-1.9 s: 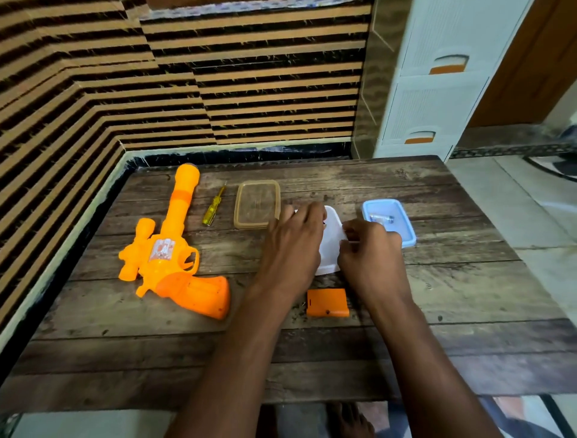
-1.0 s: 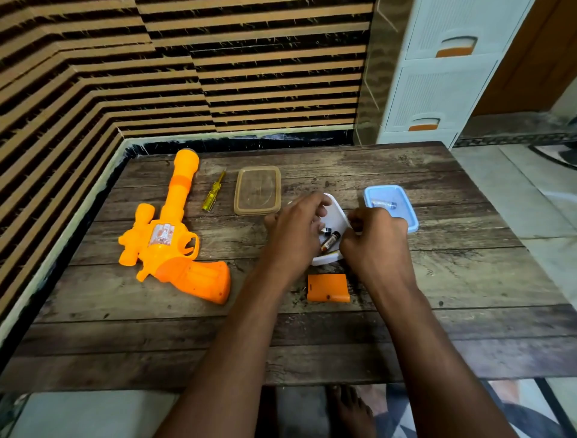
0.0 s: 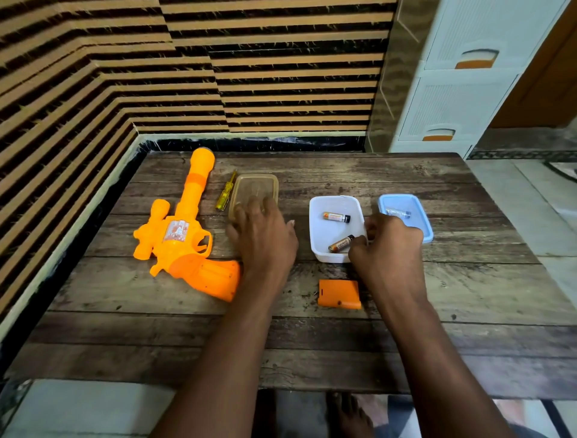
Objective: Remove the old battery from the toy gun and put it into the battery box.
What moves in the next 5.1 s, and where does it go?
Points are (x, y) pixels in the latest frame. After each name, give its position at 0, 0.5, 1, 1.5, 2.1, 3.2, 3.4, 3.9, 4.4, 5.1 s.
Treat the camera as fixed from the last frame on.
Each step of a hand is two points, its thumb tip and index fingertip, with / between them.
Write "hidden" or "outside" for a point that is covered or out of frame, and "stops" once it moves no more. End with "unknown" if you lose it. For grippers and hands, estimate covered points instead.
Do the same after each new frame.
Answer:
larger white plastic box: (336, 228) (336, 228) (334, 227) (323, 225) (336, 234) (316, 233) (330, 207) (330, 211) (331, 211) (326, 208)
translucent beige lid: (254, 192) (280, 208) (320, 208) (321, 220) (336, 231) (316, 230) (330, 201) (330, 207) (331, 206) (327, 204)
small white plastic box: (406, 219) (406, 219) (406, 219) (406, 219) (406, 219) (406, 219) (406, 219) (406, 219) (388, 215) (361, 204)
blue plastic lid: (405, 216) (405, 216) (405, 216) (405, 216) (405, 216) (405, 216) (405, 216) (405, 216) (394, 205) (368, 194)
left hand: (292, 221)/(269, 200) (302, 225)/(264, 200) (346, 218)/(302, 206) (304, 200)/(309, 228) (308, 183)/(319, 222) (279, 175)/(304, 212) (317, 194)/(304, 196) (334, 225)/(326, 208) (334, 223)/(323, 208) (317, 212)/(320, 202)
right hand: (368, 237)/(364, 236) (366, 235)/(363, 237) (363, 208)/(353, 230) (348, 217)/(344, 213) (371, 188)/(351, 227) (326, 228)/(319, 240) (344, 202)/(339, 213) (343, 206)/(352, 200) (378, 225)/(390, 209) (363, 205)/(376, 185)

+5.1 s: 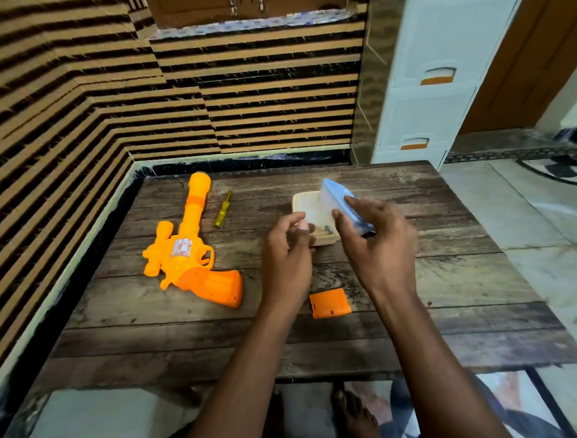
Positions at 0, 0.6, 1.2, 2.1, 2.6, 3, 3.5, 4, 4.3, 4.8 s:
small white plastic box: (341, 211) (277, 242) (293, 240) (284, 238) (270, 242) (276, 245) (279, 245) (292, 248) (304, 239) (355, 232)
blue plastic lid: (345, 202) (280, 230) (289, 225) (282, 225) (270, 228) (283, 224) (362, 202) (358, 219) stops
left hand: (303, 221)/(306, 212) (266, 227)/(282, 228) (276, 221)/(284, 226) (259, 226)/(285, 231) (252, 218)/(278, 233) (258, 219)/(283, 232) (266, 225)/(293, 239) (281, 223)/(308, 239) (289, 213)/(312, 228) (361, 210)/(348, 195)
right hand: (341, 212)/(351, 195) (294, 247)/(292, 232) (309, 236)/(303, 228) (323, 244)/(306, 225) (305, 254)/(287, 232) (321, 243)/(306, 225) (386, 216)/(383, 207) (381, 241)/(372, 221) (355, 219)/(345, 213) (380, 233)/(357, 223)

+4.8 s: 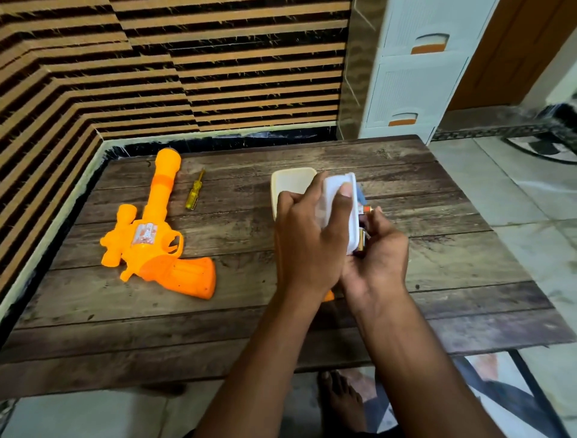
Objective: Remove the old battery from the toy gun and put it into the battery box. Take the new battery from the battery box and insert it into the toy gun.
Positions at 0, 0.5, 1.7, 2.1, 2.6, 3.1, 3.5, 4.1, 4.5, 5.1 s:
small white plastic box: (339, 212) (344, 236) (400, 246) stops
black and gold AA battery: hidden (411, 208) (332, 219) (233, 256) hidden hidden hidden (200, 257) (198, 252) (191, 255)
left hand: (345, 186)/(330, 170) (336, 206)/(347, 218) (283, 219)/(289, 224) (163, 249)/(130, 246) (170, 240)/(110, 256) (169, 236)/(159, 250) (175, 239)/(164, 245) (168, 237)/(155, 241) (175, 230)/(170, 240) (171, 232)/(165, 239)
right hand: (366, 213)/(341, 203) (427, 197)/(408, 199) (348, 194)/(335, 214) (230, 230)/(236, 249) (181, 260)/(198, 256) (166, 279)/(191, 273) (205, 298)/(208, 290) (217, 212)/(207, 230) (253, 238)/(242, 227) (247, 232)/(233, 229)

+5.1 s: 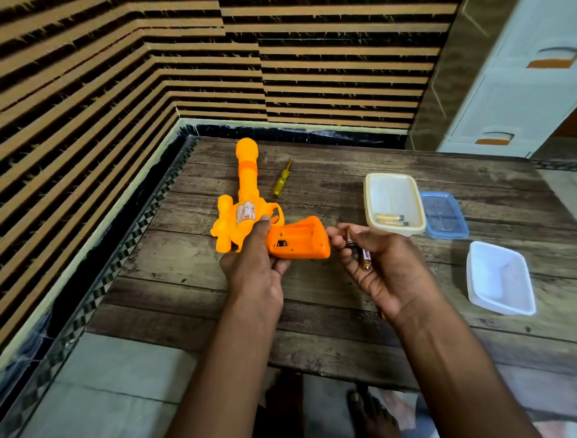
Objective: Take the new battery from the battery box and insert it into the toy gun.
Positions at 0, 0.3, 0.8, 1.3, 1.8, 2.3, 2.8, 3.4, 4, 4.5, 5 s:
black and gold AA battery: (283, 243) (283, 243) (287, 245) (294, 250) (294, 249) hidden hidden hidden hidden hidden hidden
black and gold AA battery: (365, 258) (356, 230) (336, 236) (315, 243) (317, 249) (307, 248) (305, 247) (305, 248) (304, 250) (307, 253) hidden
black and gold AA battery: (351, 242) (371, 260) (358, 249) (344, 237) (339, 242) (341, 244) hidden hidden (351, 222) (329, 230) (298, 241)
left hand: (271, 216)/(259, 222) (270, 217)/(256, 221) (273, 219)/(258, 226) (281, 221)/(262, 220) stops
right hand: (346, 232)/(332, 225) (353, 222)/(338, 212) (338, 216)/(348, 228) (318, 225)/(322, 237) (313, 226)/(320, 243) (312, 238)/(320, 245) (313, 234)/(334, 258) (315, 236)/(341, 254) (345, 229)/(344, 217) (326, 238)/(319, 222) (307, 245)/(301, 231)

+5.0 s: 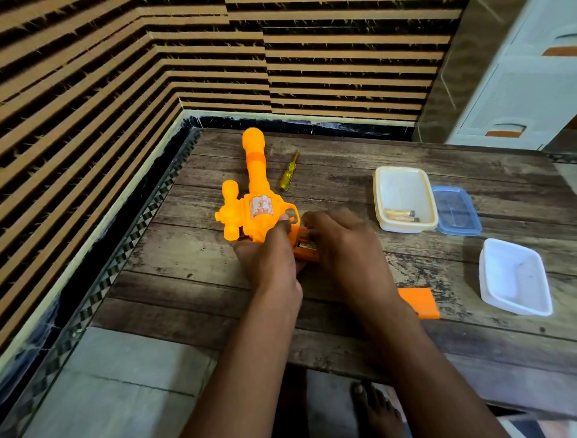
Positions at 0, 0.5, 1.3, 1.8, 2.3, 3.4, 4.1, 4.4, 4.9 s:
orange battery cover: (419, 303) (419, 303) (419, 303) (419, 303) (419, 303) (416, 309) (399, 296) (361, 264) (331, 255)
black and gold AA battery: (305, 234) hidden hidden hidden hidden (317, 241) (317, 241) (315, 240) hidden
right hand: (314, 238)/(308, 224) (311, 230)/(293, 218) (304, 231)/(298, 228) (308, 236)/(306, 230) (310, 234)/(306, 230) (417, 305)/(393, 283) (399, 297)/(381, 285) (346, 261)/(347, 234) (326, 261)/(318, 238)

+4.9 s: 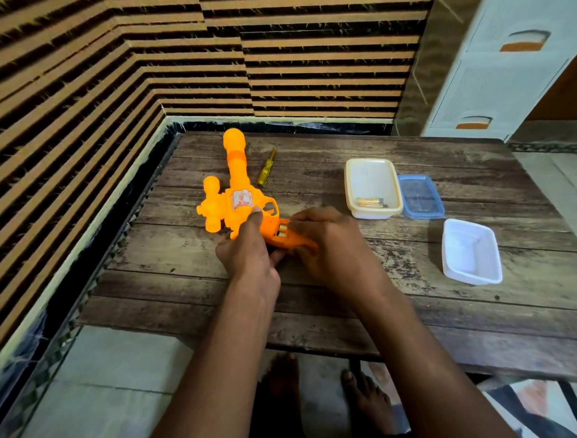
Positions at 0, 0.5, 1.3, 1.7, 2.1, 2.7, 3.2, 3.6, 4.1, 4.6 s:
orange battery cover: (301, 239) (289, 245) (287, 241) (285, 240) (288, 233) (292, 231) (300, 234) (303, 236) (307, 237) (298, 240)
left hand: (263, 210)/(252, 213) (273, 207)/(260, 206) (272, 209)/(259, 209) (269, 209)/(252, 208) (268, 211)/(252, 207) (267, 214)/(254, 212) (282, 221)/(259, 213) (285, 222)/(258, 217) (289, 224)/(266, 216) (290, 228)/(276, 219)
right hand: (300, 247)/(292, 227) (275, 257)/(277, 233) (274, 251)/(279, 236) (279, 250)/(277, 241) (280, 241)/(280, 234) (285, 237)/(284, 225) (380, 240)/(359, 235) (362, 256)/(346, 257) (354, 252)/(348, 251) (305, 232)/(299, 235)

